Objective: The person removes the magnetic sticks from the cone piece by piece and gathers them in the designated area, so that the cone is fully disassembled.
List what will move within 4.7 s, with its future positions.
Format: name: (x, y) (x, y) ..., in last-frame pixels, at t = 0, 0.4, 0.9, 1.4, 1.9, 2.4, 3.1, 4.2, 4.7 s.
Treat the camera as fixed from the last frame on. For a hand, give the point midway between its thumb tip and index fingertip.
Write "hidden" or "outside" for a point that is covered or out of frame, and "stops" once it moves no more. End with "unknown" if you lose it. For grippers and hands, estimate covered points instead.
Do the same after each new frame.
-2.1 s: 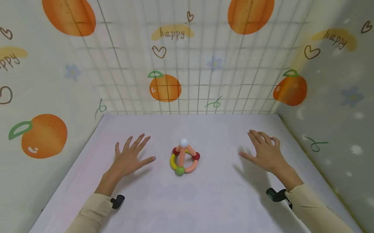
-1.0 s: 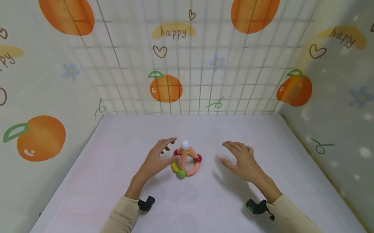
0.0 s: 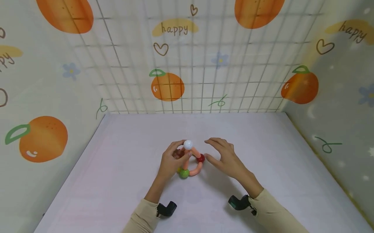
white magnetic ball: (188, 144) (188, 144) (189, 144) (189, 144) (191, 141) (202, 136) (218, 132) hidden (221, 141)
right hand: (203, 149) (194, 147) (187, 147) (187, 147) (188, 143) (201, 137) (216, 134) (213, 133) (191, 145)

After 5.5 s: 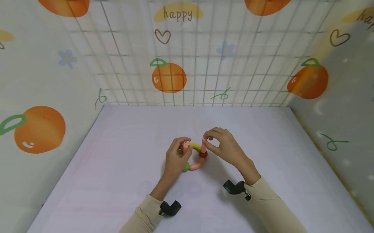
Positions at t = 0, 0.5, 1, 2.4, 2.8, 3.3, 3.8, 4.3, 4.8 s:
straight pink magnetic stick: (204, 146) (210, 146) (216, 148) (217, 155) stops
straight pink magnetic stick: (185, 144) (185, 145) (185, 144) (184, 143) (183, 142) (180, 141) (175, 140) (170, 141) (169, 145)
left hand: (190, 144) (190, 144) (190, 144) (189, 144) (184, 141) (182, 140) (169, 137) (161, 139) (160, 145)
right hand: (202, 142) (213, 142) (223, 146) (222, 153) (205, 152) (200, 153) stops

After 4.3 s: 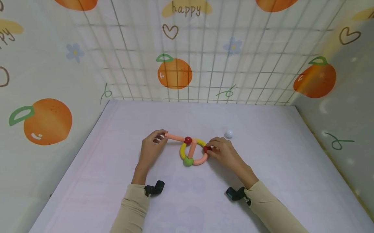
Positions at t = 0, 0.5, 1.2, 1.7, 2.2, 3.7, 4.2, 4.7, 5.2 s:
straight pink magnetic stick: (192, 149) (192, 149) (192, 149) (193, 149) (197, 142) (229, 138) stops
left hand: (166, 134) (165, 141) (181, 147) (188, 160) (189, 160) (189, 160) (189, 160) (195, 146) (207, 148)
right hand: (204, 150) (205, 150) (205, 144) (196, 142) (200, 136) (237, 137) (238, 138) (232, 142) (226, 150)

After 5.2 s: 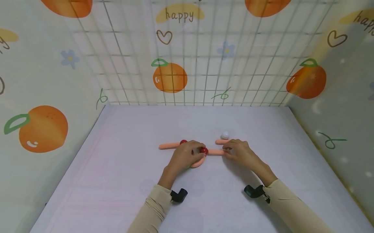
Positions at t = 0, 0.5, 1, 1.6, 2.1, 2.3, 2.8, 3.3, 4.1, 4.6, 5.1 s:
straight pink magnetic stick: (218, 152) (218, 155) (223, 150) (226, 146) (226, 143) stops
left hand: (203, 150) (204, 151) (203, 151) (203, 151) (203, 151) (203, 151) (203, 150) (203, 150) (201, 149) (198, 146) (193, 142)
right hand: (222, 152) (224, 159) (227, 153) (230, 147) (231, 146) (231, 145) (230, 145) (229, 144) (228, 147) (224, 152) (222, 153)

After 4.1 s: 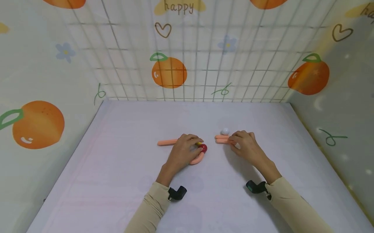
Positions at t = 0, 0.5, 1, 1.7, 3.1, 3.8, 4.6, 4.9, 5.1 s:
straight pink magnetic stick: (168, 142) (168, 142) (168, 150) (168, 159) (176, 161) (192, 160) (201, 151) (200, 147) (200, 147)
multicolored ring of curved magnetic sticks and balls: (193, 151) (191, 151) (188, 150) (188, 148) (188, 140) (184, 138) (178, 142) (177, 143) (175, 144)
left hand: (201, 146) (197, 143) (192, 139) (183, 137) (176, 143) (177, 146) (180, 151) (180, 154) (182, 151)
right hand: (228, 144) (224, 149) (222, 150) (218, 150) (216, 153) (214, 153) (212, 150) (210, 150) (207, 149)

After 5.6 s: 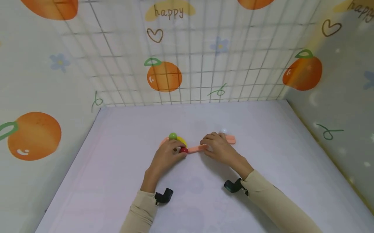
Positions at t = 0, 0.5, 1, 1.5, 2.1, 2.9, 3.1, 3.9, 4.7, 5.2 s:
straight pink magnetic stick: (198, 149) (195, 150) (197, 158) (211, 148) (221, 144) (222, 145) (222, 145) hidden (227, 144) (227, 144)
multicolored ring of curved magnetic sticks and balls: (174, 146) (174, 146) (174, 146) (174, 146) (174, 146) (174, 146) (174, 146) (172, 146) (181, 145) (182, 145)
left hand: (185, 151) (184, 151) (183, 150) (183, 150) (183, 150) (183, 150) (183, 150) (175, 143) (174, 153) (174, 153)
right hand: (201, 148) (198, 150) (200, 158) (211, 150) (224, 146) (224, 145) (224, 145) (213, 146) (193, 143) (191, 145)

